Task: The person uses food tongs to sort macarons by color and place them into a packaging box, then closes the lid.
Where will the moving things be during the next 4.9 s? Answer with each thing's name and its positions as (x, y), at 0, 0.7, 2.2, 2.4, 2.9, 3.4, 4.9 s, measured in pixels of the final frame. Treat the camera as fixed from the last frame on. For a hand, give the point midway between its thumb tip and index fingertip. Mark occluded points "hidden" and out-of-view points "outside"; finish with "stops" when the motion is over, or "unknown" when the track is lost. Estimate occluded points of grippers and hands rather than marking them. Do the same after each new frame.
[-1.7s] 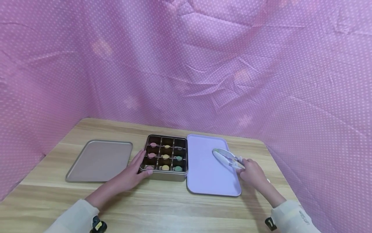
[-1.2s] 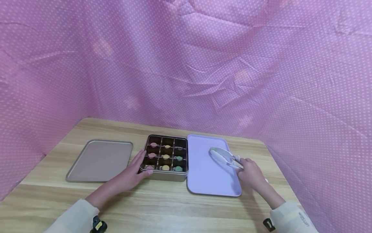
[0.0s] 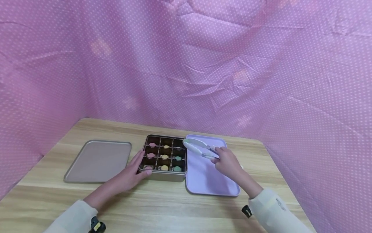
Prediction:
white food tongs: (208, 151) (202, 150) (214, 154) (221, 154) (244, 163) (260, 170) (265, 176)
green macaron: (187, 142) (181, 142) (179, 148) stops
right hand: (210, 155) (205, 152) (215, 155) (223, 155) (245, 164) (259, 172) (170, 184)

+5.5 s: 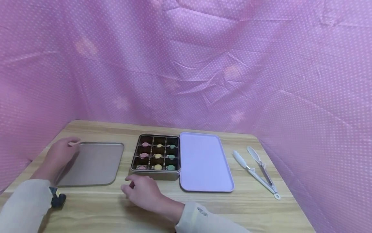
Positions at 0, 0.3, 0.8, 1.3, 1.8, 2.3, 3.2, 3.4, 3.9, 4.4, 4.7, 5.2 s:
square metal box lid: (92, 164) (92, 163) (92, 163) (91, 163) (89, 162) (94, 157) (136, 152) (145, 152) (159, 152) (163, 151) (163, 150) (163, 147)
left hand: (77, 142) (78, 141) (76, 144) (76, 143) (73, 143) (75, 141) (112, 131) (120, 130) (135, 128) (140, 128) (139, 127) (139, 124)
right hand: (121, 182) (110, 179) (105, 178) (108, 177) (108, 172) (117, 161) (161, 160) (169, 161) (182, 158) (185, 158) (185, 158) (185, 155)

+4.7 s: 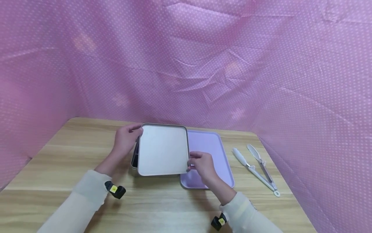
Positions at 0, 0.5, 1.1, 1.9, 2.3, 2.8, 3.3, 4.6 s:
square metal box lid: (164, 150) (164, 146) (168, 133) (169, 139) (166, 144) (160, 145) (158, 148) (157, 148)
left hand: (139, 126) (140, 123) (138, 114) (135, 139) (134, 146) (133, 151) (133, 155) (131, 156)
right hand: (186, 157) (187, 154) (193, 140) (197, 131) (192, 133) (182, 133) (177, 134) (176, 135)

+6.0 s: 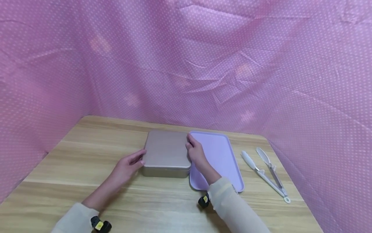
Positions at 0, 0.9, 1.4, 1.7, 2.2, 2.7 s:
left hand: (143, 155) (152, 142) (160, 142) (161, 142) (162, 139) (160, 136)
right hand: (185, 138) (174, 144) (166, 149) unknown

